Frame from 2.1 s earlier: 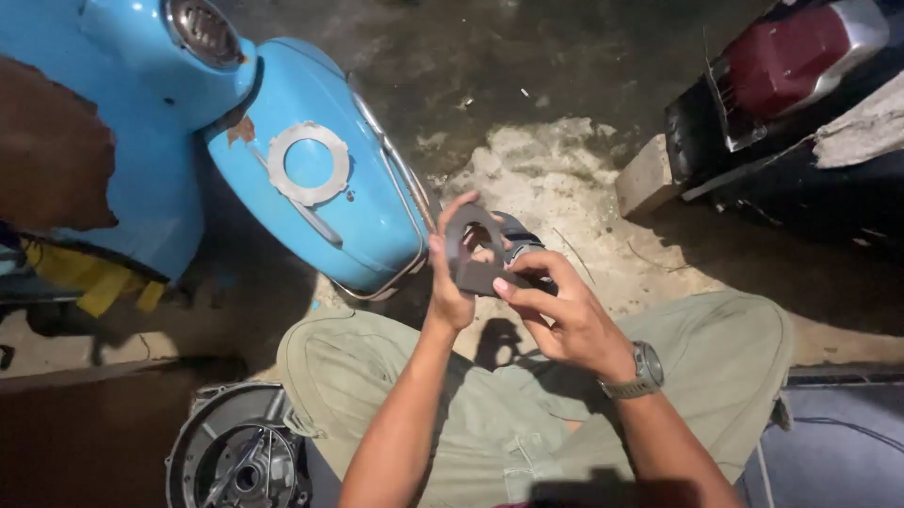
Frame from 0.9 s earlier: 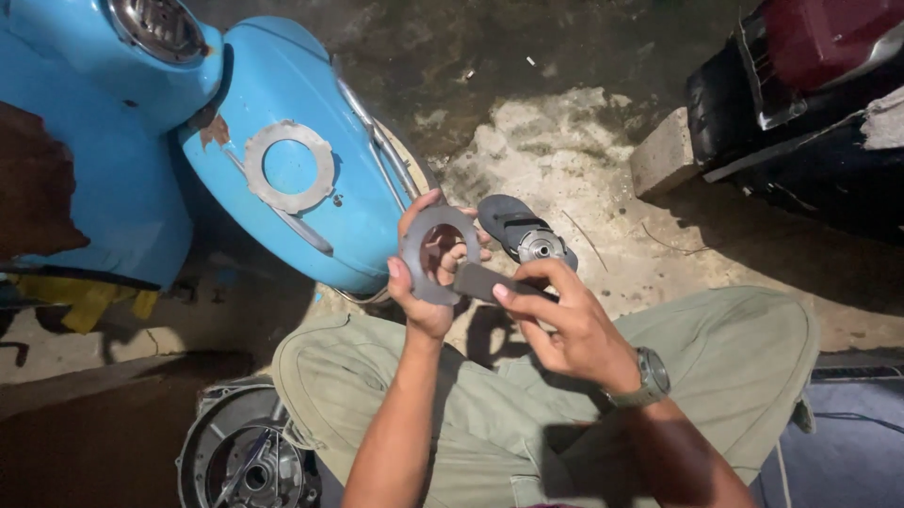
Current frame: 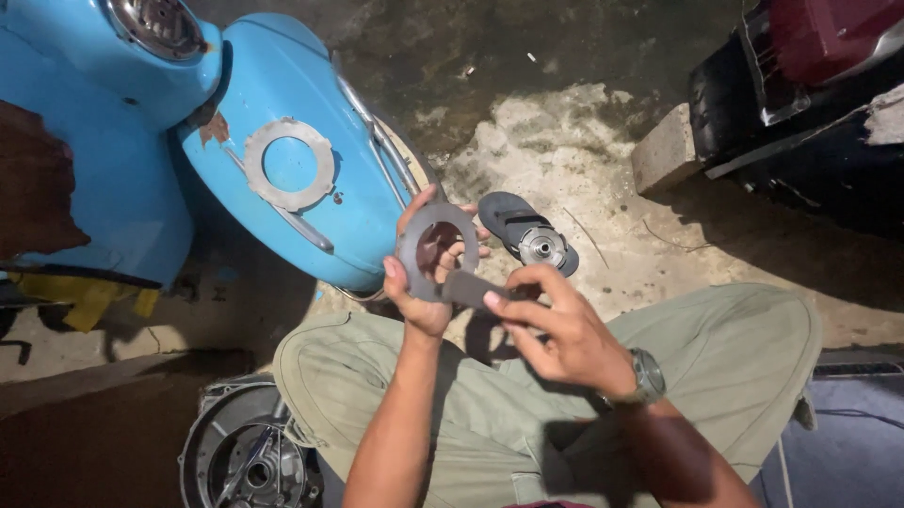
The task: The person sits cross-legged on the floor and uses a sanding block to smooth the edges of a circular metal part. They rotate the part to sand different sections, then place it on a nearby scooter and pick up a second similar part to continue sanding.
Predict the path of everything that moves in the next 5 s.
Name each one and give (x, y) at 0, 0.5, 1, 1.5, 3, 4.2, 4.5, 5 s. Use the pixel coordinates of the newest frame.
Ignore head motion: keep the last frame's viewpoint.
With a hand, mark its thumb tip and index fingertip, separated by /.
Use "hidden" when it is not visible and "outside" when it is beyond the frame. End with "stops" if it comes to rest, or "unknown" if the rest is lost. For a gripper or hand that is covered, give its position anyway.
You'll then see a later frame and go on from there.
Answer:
grey metal ring plate: (439, 251) (438, 252) (435, 251) (434, 251) (456, 259) (474, 256) (483, 256) (490, 250)
dark sanding block: (492, 298) (503, 288) (489, 299) (503, 281) (515, 268) (522, 259) (529, 256) (534, 253)
left hand: (378, 259)/(426, 189) (377, 257)/(431, 187) (372, 255)/(422, 183) (373, 257)/(431, 185) (405, 272)/(452, 202) (435, 267)/(472, 198) (448, 265)/(489, 202) (461, 262)/(503, 208)
right hand: (505, 323)/(494, 310) (514, 314)/(500, 299) (507, 324)/(493, 311) (512, 307)/(501, 287) (511, 302)/(507, 273) (516, 292)/(516, 261) (521, 288)/(522, 253) (527, 282)/(527, 249)

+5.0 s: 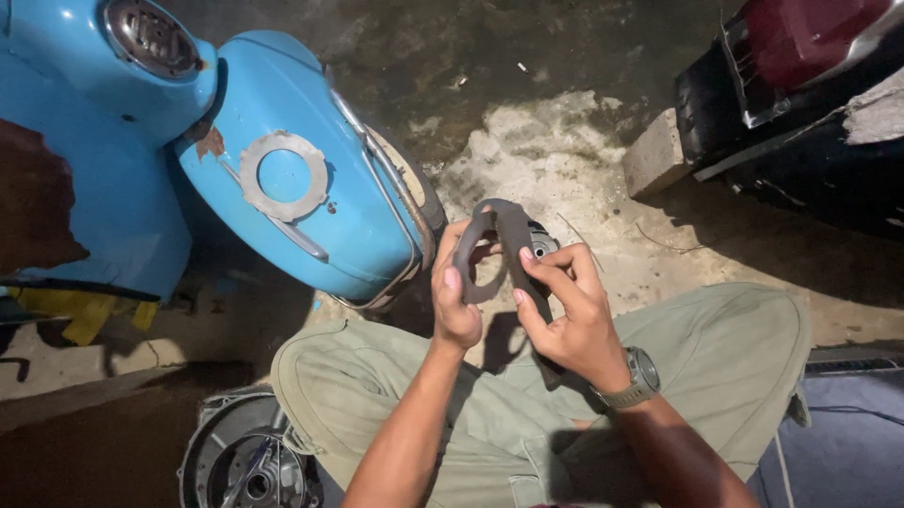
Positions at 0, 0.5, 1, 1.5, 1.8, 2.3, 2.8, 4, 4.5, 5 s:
grey metal ring plate: (480, 257) (490, 260) (489, 263) (494, 264) (495, 266) (494, 267) (493, 269) (494, 276) (497, 269) (504, 270)
dark sanding block: (523, 258) (521, 254) (522, 254) (522, 253) (523, 254) (524, 253) (520, 261) (519, 269) (533, 255) (510, 275)
left hand: (451, 269)/(492, 216) (466, 269)/(505, 218) (464, 278)/(506, 230) (473, 277)/(512, 235) (475, 281)/(515, 235) (468, 280)/(509, 236) (473, 271)/(516, 233) (465, 264)/(512, 222) (457, 252)/(501, 222) (463, 249)/(505, 227)
right hand: (517, 287)/(516, 255) (516, 288)/(517, 251) (520, 288)/(519, 251) (517, 288)/(519, 252) (518, 288)/(520, 251) (519, 286)/(522, 252) (515, 292)/(516, 259) (518, 295)/(515, 262) (529, 283)/(526, 253) (513, 301)/(505, 274)

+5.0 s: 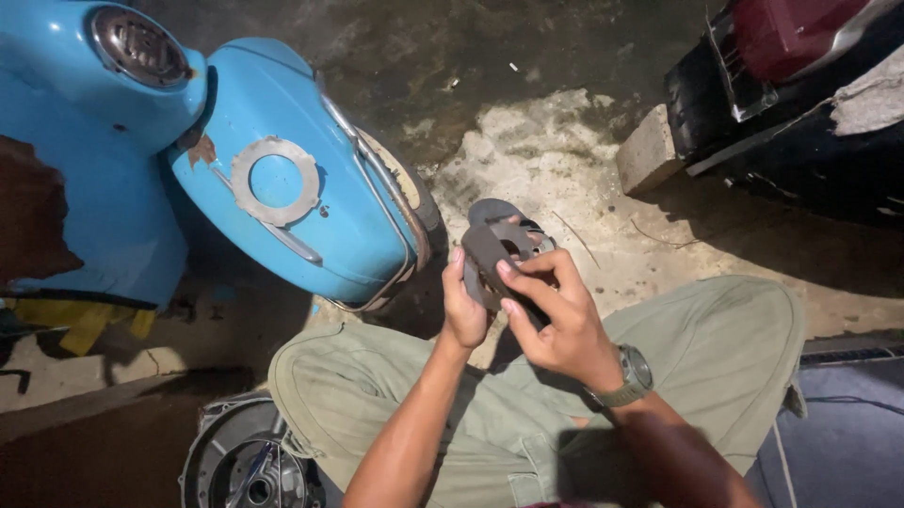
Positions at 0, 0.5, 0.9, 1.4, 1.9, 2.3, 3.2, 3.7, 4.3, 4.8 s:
dark sanding block: (503, 272) (524, 254) (522, 261) (504, 275) (521, 259) (516, 265) (502, 277) (507, 267) (532, 241) (523, 252)
left hand: (457, 248)/(498, 226) (457, 247)/(502, 229) (458, 231)/(507, 229) (454, 228)/(498, 237) (444, 224)/(504, 231) (444, 232)/(515, 220) (436, 235)/(506, 226) (468, 245)/(509, 236) (481, 245)/(516, 229) (478, 243)/(507, 229)
right hand: (506, 299)/(498, 272) (523, 281)/(518, 251) (522, 284)/(516, 256) (511, 298)/(498, 276) (525, 280)/(515, 255) (522, 290)/(510, 268) (514, 299)/(501, 278) (516, 290)/(503, 263) (530, 270)/(528, 240) (516, 281)/(518, 260)

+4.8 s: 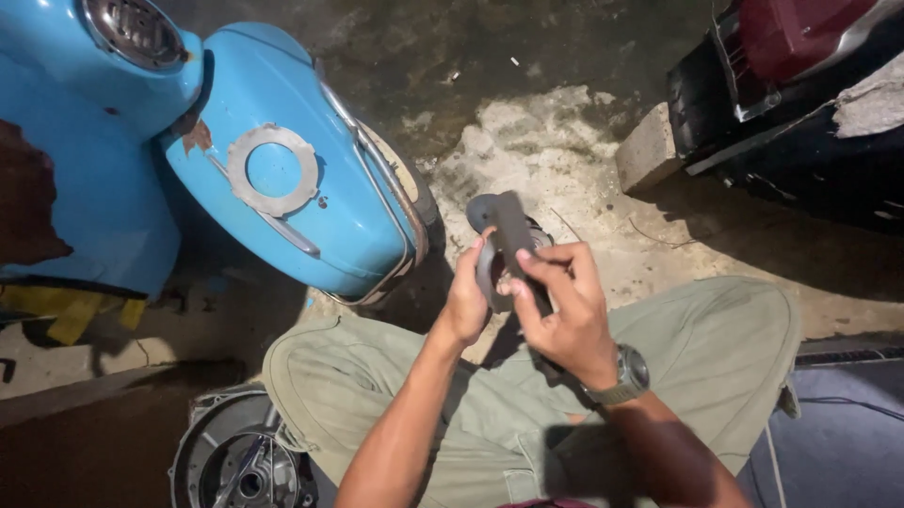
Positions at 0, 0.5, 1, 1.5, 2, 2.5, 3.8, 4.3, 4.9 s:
dark sanding block: (521, 250) (514, 236) (525, 234) (510, 253) (527, 228) (519, 244) (522, 240) (536, 228) (520, 240)
left hand: (476, 241)/(505, 227) (486, 246)/(516, 239) (484, 245)/(520, 233) (486, 236)/(518, 229) (484, 243)/(519, 234) (488, 241)/(519, 233) (490, 250)/(513, 241) (485, 248)/(522, 236) (489, 247)/(523, 237)
right hand: (514, 279)/(517, 258) (507, 265)/(510, 246) (517, 264)/(524, 245) (502, 281)/(511, 263) (518, 258)/(527, 240) (511, 273)/(518, 259) (515, 268)/(523, 256) (526, 259)/(535, 247) (515, 267)/(521, 257)

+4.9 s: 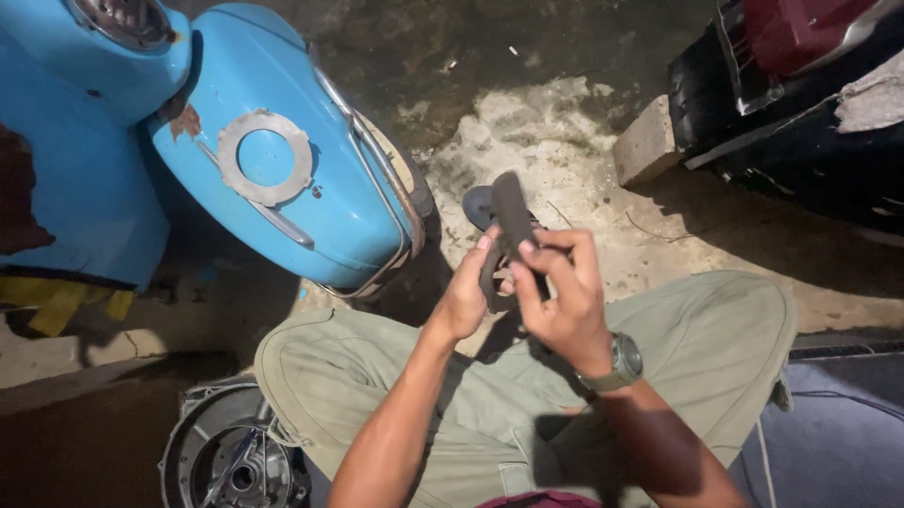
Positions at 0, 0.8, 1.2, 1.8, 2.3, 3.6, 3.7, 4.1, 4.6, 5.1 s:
grey metal ring plate: (501, 272) (501, 267) (502, 267) (500, 269) (498, 262) (505, 251) (504, 255) (505, 256) (502, 254) (492, 247)
dark sanding block: (520, 233) (528, 226) (526, 229) (519, 235) (522, 224) (540, 213) (526, 222) (530, 222) (531, 218) (543, 210)
left hand: (488, 240)/(522, 230) (480, 241)/(516, 228) (479, 238)/(519, 226) (484, 231)/(519, 212) (468, 241)/(508, 213) (469, 235)/(501, 210) (471, 238)/(505, 214) (479, 247)/(504, 216) (473, 248)/(500, 212) (459, 247)/(490, 206)
right hand: (515, 261)/(521, 250) (521, 253)/(529, 243) (518, 255)/(527, 247) (515, 263)/(519, 256) (519, 254)/(522, 241) (537, 241)/(543, 224) (521, 251)/(530, 233) (526, 250)/(534, 234) (526, 244)/(533, 232) (539, 237)/(545, 226)

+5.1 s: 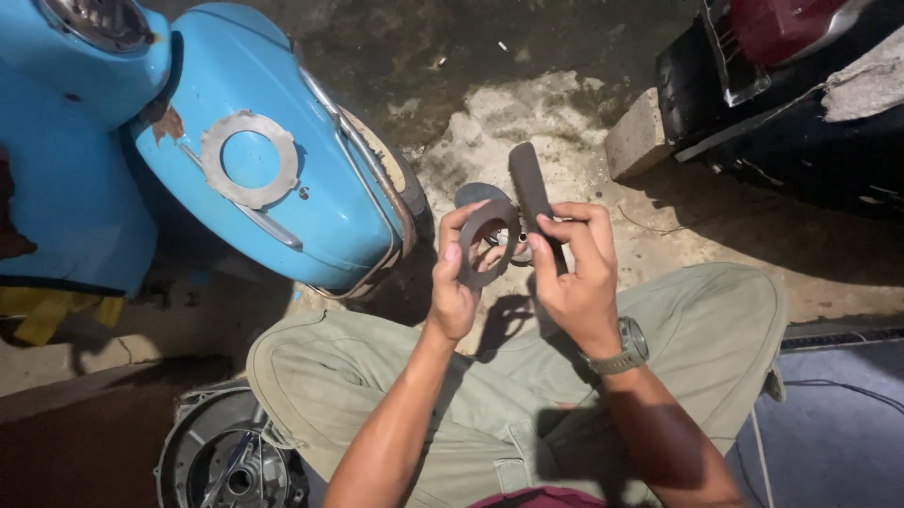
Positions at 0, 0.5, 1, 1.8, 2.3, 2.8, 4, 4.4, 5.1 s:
grey metal ring plate: (486, 244) (491, 249) (484, 245) (476, 232) (463, 226) (465, 227) (467, 229) (431, 213) (442, 225)
dark sanding block: (535, 206) (528, 210) (521, 214) (528, 210) (535, 210) (514, 221) (510, 226) (537, 214) (492, 251)
left hand: (453, 245)/(483, 204) (462, 249)/(494, 209) (448, 247)/(478, 211) (455, 235)/(459, 193) (435, 235)/(433, 191) (447, 241)/(440, 196) (457, 248)/(439, 205) (398, 223)/(387, 180) (406, 227)/(414, 174)
right hand: (532, 233)/(538, 222) (525, 240)/(531, 229) (518, 241)/(523, 232) (525, 235)/(531, 229) (530, 236)/(535, 230) (511, 249)/(516, 243) (503, 258)/(507, 250) (535, 246)/(539, 236) (500, 276)/(494, 242)

